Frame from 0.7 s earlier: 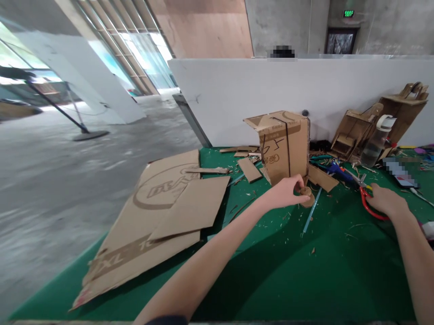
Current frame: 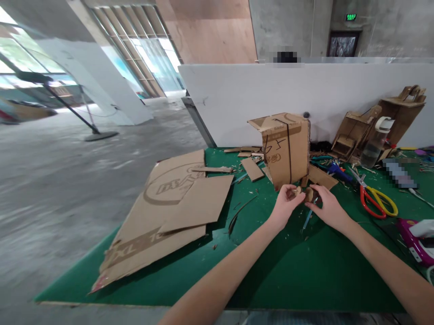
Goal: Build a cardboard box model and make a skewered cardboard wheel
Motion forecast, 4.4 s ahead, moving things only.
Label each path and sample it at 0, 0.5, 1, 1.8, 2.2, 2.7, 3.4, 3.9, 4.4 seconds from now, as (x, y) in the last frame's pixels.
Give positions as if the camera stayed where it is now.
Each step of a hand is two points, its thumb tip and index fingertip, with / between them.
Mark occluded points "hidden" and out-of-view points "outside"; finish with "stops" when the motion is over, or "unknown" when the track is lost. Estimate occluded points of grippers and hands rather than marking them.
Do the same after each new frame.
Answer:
layered cardboard wheel: (304, 194) (283, 183) (286, 186) (290, 187) (299, 194) (305, 197) (311, 193) (307, 193) (311, 192)
left hand: (305, 195)/(297, 189) (284, 183)/(282, 182) (286, 183)/(284, 184) (292, 189)/(285, 188) (302, 200)/(295, 192) (299, 201)/(298, 195) (297, 190)/(298, 187) (291, 184)/(292, 184) (291, 185)/(293, 186)
right hand: (306, 202)/(307, 187) (326, 190)/(332, 179) (319, 192)/(320, 185) (316, 191)/(314, 181) (300, 206)/(297, 185) (303, 207)/(302, 194) (305, 197)/(306, 197) (302, 199)/(303, 192) (305, 197)/(306, 193)

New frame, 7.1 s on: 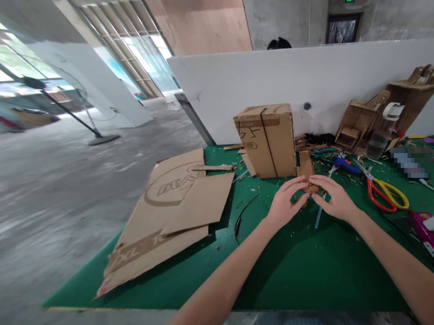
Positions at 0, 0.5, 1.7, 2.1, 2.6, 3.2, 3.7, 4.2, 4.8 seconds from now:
layered cardboard wheel: (311, 189) (310, 190) (308, 195) (306, 197) (308, 198) (308, 200) (300, 190) (302, 192) (304, 194)
short wooden skewer: hidden hidden (308, 188) (307, 189) (311, 189) (314, 188) (321, 181) stops
left hand: (307, 195)/(309, 185) (308, 196)/(310, 189) (306, 200)/(308, 198) (306, 203)/(306, 202) (308, 205)/(308, 204) (313, 207)/(310, 192) (305, 196)/(299, 180) (311, 201)/(307, 184) (312, 202)/(307, 187)
right hand: (314, 195)/(308, 181) (313, 192)/(306, 181) (310, 198)/(304, 192) (310, 200)/(304, 194) (312, 202)/(307, 197) (319, 181)/(318, 177) (319, 182)/(319, 175) (320, 183)/(318, 179) (321, 186)/(318, 179)

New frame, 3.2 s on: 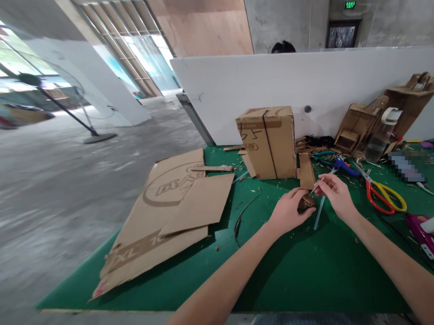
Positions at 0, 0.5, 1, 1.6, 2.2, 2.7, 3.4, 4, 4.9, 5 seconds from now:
layered cardboard wheel: (307, 201) (300, 192) (302, 194) (303, 196) (305, 197) (306, 196) (307, 196) (304, 195) (304, 200) (304, 200)
short wooden skewer: (314, 190) (320, 183) (322, 184) (323, 185) (317, 192) (312, 198) (311, 194) (310, 191) hidden hidden
left hand: (313, 209)/(310, 194) (305, 198)/(299, 182) (311, 203)/(306, 186) (312, 204)/(307, 189) (310, 206)/(307, 191) (310, 208)/(309, 191) (304, 200)/(307, 192) (300, 194)/(302, 196) (310, 206)/(309, 208) (310, 208)/(310, 209)
right hand: (319, 183)/(318, 179) (318, 184)/(319, 177) (320, 185)/(318, 181) (321, 188)/(318, 181) (314, 200)/(312, 203) (313, 201)/(315, 204) (316, 198)/(313, 199) (313, 196)/(310, 193) (308, 195)/(305, 194) (309, 195)/(306, 195)

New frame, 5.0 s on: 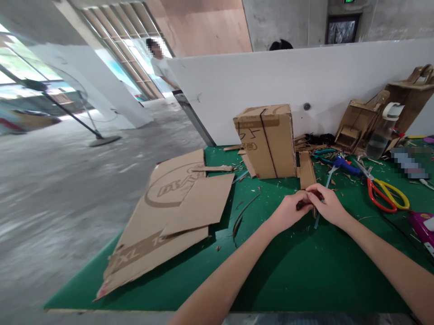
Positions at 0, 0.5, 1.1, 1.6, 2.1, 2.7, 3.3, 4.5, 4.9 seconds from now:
layered cardboard wheel: (304, 199) (306, 199) (303, 198) (302, 196) (306, 197) (310, 185) (303, 186) (296, 185) (294, 183)
short wooden skewer: hidden hidden hidden hidden (302, 195) (312, 177) (307, 178) (299, 179) (295, 176)
left hand: (311, 207)/(310, 208) (309, 208)/(312, 204) (312, 209)/(313, 208) (314, 210)/(314, 208) (307, 197)/(309, 197) (304, 190)/(303, 182) (304, 192)/(306, 193) (294, 189)/(293, 189) (296, 188)/(294, 188)
right hand: (309, 193)/(306, 194) (310, 191)/(306, 191) (309, 194)/(305, 197) (309, 194)/(309, 201) (308, 192)/(307, 191) (319, 179)/(316, 178) (312, 185)/(309, 182) (341, 174)/(339, 168) (302, 205)/(305, 201)

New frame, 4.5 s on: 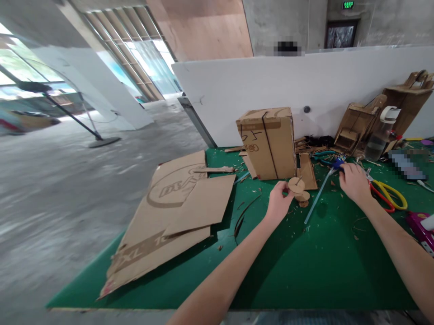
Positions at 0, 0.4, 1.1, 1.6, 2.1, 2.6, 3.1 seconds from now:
layered cardboard wheel: (296, 186) (295, 184) (306, 193) (306, 195) (307, 195) (307, 195) (311, 193)
short wooden skewer: (300, 181) (295, 177) (312, 184) (312, 186) (311, 189) (310, 191) (313, 189)
left hand: (295, 190)/(293, 190) (296, 189)/(295, 189) (302, 196)/(297, 201) (301, 198)/(298, 204) (303, 197)/(300, 205) (301, 199)/(299, 206) (304, 203)/(304, 208)
right hand: (340, 176)/(339, 170) (302, 206)/(305, 202) (322, 180)/(318, 175) (318, 184)/(315, 179) (313, 190)/(311, 187) (311, 192)/(310, 192) (305, 202)/(308, 187)

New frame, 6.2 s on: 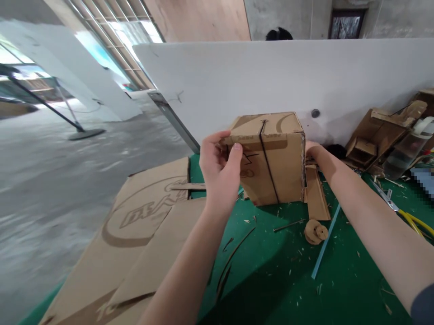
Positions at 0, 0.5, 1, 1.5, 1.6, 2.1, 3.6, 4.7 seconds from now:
pair of wooden chopsticks: hidden hidden (309, 143) (351, 181) (341, 210) (313, 228) (342, 271) (323, 272)

